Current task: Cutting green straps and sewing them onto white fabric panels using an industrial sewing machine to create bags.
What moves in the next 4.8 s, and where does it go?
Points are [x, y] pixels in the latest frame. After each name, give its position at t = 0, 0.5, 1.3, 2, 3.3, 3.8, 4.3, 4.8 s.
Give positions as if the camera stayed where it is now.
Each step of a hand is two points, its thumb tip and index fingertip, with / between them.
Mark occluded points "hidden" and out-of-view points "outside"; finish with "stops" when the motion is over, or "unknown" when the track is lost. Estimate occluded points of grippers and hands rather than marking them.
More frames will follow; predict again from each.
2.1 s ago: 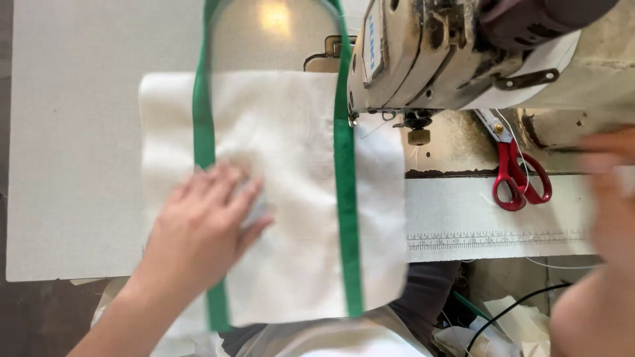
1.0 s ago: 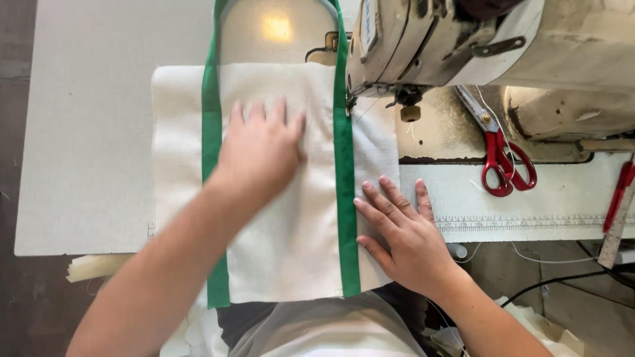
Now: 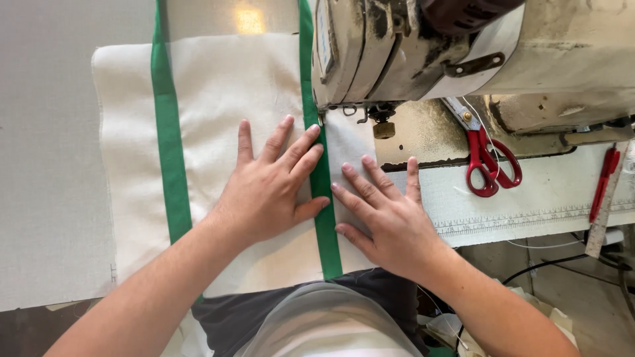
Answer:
white fabric panel with green straps: [241, 164] [248, 171] [240, 189] stops
left hand: [330, 202]/[321, 147] [334, 316]/[333, 254] [136, 231]/[105, 185] [143, 237]/[112, 190] [141, 231]/[108, 190] [143, 231]/[111, 191] [153, 220]/[113, 189] [154, 221]/[112, 190]
right hand: [337, 229]/[333, 184] [349, 344]/[345, 342] [341, 285]/[341, 283] [348, 282]/[346, 285] [353, 292]/[345, 295] [352, 287]/[344, 289] [346, 283]/[343, 278] [348, 281]/[344, 271]

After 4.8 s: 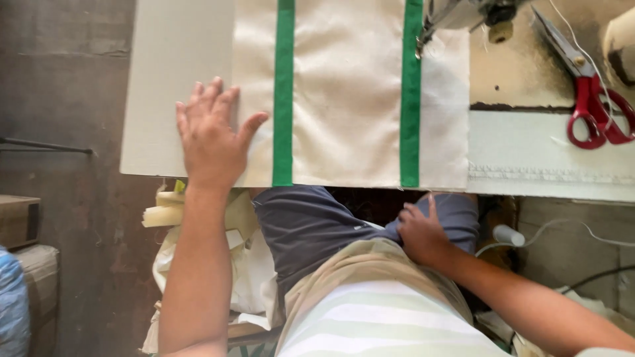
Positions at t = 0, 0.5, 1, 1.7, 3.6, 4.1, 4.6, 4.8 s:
white fabric panel with green straps: [349, 79] [349, 79] [351, 63] [354, 18] outside outside [243, 66] [242, 81]
left hand: [269, 116]/[238, 92] [312, 124]/[295, 85] [417, 178]/[412, 121] [418, 132]/[414, 73] [424, 5]/outside [422, 15]/outside [356, 59]/[313, 14] [341, 66]/[311, 21]
right hand: [406, 240]/[403, 230] [485, 234]/[478, 230] [439, 203]/[427, 180] [434, 155]/[427, 130] unknown

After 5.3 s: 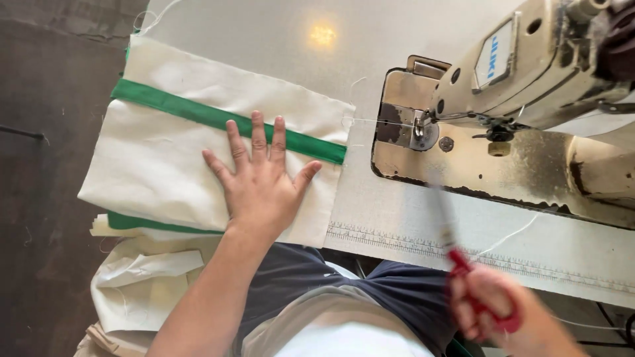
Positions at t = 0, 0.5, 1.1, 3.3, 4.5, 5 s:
white fabric panel with green straps: [220, 144] [181, 162] [183, 130] [192, 167] [191, 162] [117, 128]
red-handled scissors: [454, 253] [297, 218] [400, 251] [571, 193] [575, 184] [575, 184]
left hand: [315, 163]/[273, 115] [264, 154]/[209, 118] [246, 172]/[246, 116] [284, 185]/[263, 125] [159, 271]/[169, 202] [28, 304]/outside
right hand: [458, 286]/[451, 297] [331, 227]/[306, 267] [433, 270]/[404, 292] [556, 226]/[577, 207] [489, 176]/[507, 146] [366, 296]/[352, 262]

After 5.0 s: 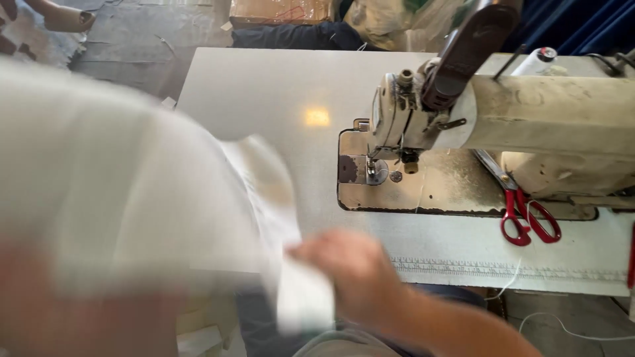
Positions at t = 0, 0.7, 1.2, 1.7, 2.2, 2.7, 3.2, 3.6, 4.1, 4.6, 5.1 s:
white fabric panel with green straps: [149, 188] [269, 193] [276, 180] [277, 186] [263, 208] [266, 189] [266, 189] [266, 189] [266, 189] [265, 203] [258, 213]
red-handled scissors: [512, 190] [512, 190] [512, 190] [512, 190] [513, 194] [514, 198] [525, 266] [230, 276] [215, 272] [200, 301] [214, 313]
left hand: [83, 331]/[42, 304] [151, 259]/[94, 254] [270, 184]/[251, 156] [178, 287]/[186, 282] [191, 304]/[210, 314] [208, 241]/[183, 229] [212, 254]/[210, 256] [205, 261]/[207, 261] [189, 277]/[189, 275] [193, 290]/[192, 289] [219, 315]/[219, 316]
right hand: [304, 273]/[293, 252] [379, 240]/[338, 221] [358, 248]/[354, 226] [356, 248]/[353, 226] [398, 231]/[392, 220] [541, 224]/[550, 213] [588, 321]/[571, 282] [324, 311]/[345, 306] [315, 303]/[342, 285] [289, 318]/[311, 310] [306, 336]/[322, 316]

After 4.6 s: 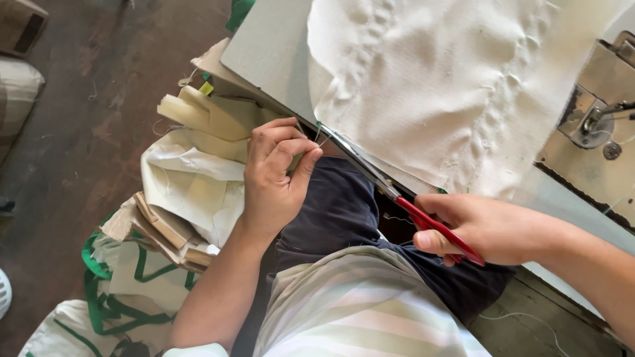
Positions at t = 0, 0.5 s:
white fabric panel with green straps: [442, 84] [423, 92]
red-handled scissors: [397, 198] [390, 214]
left hand: [316, 150]/[314, 148] [297, 178]/[295, 179]
right hand: [413, 244]/[428, 243] [406, 263]/[435, 255]

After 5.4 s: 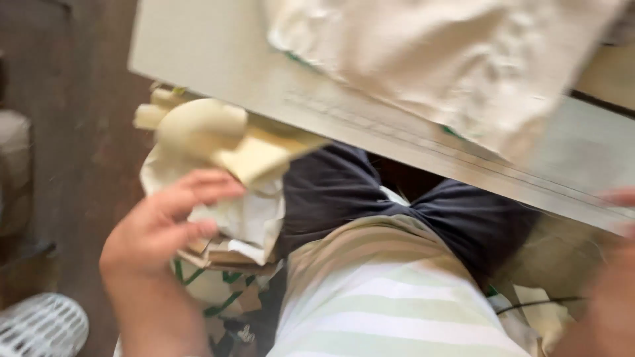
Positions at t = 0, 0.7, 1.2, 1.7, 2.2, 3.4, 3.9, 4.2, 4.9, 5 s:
cream fabric piece: [238, 144] [515, 186] [473, 116] [467, 87] [501, 199] [486, 138] [442, 126] outside [492, 208] [485, 250]
cream fabric piece: hidden hidden hidden hidden [412, 104] [218, 158] [260, 177] [316, 202] hidden hidden
left hand: [217, 227]/[241, 191] [321, 192]/[346, 178] [413, 46]/outside [551, 131]/[634, 20] [323, 169]/[361, 144] [259, 121]/[276, 117] [318, 10]/[285, 21] outside [214, 222]/[219, 199] outside/[63, 216]
right hand: [623, 227]/[591, 204] outside outside [619, 149]/outside [607, 194]/[629, 185] outside outside outside outside outside

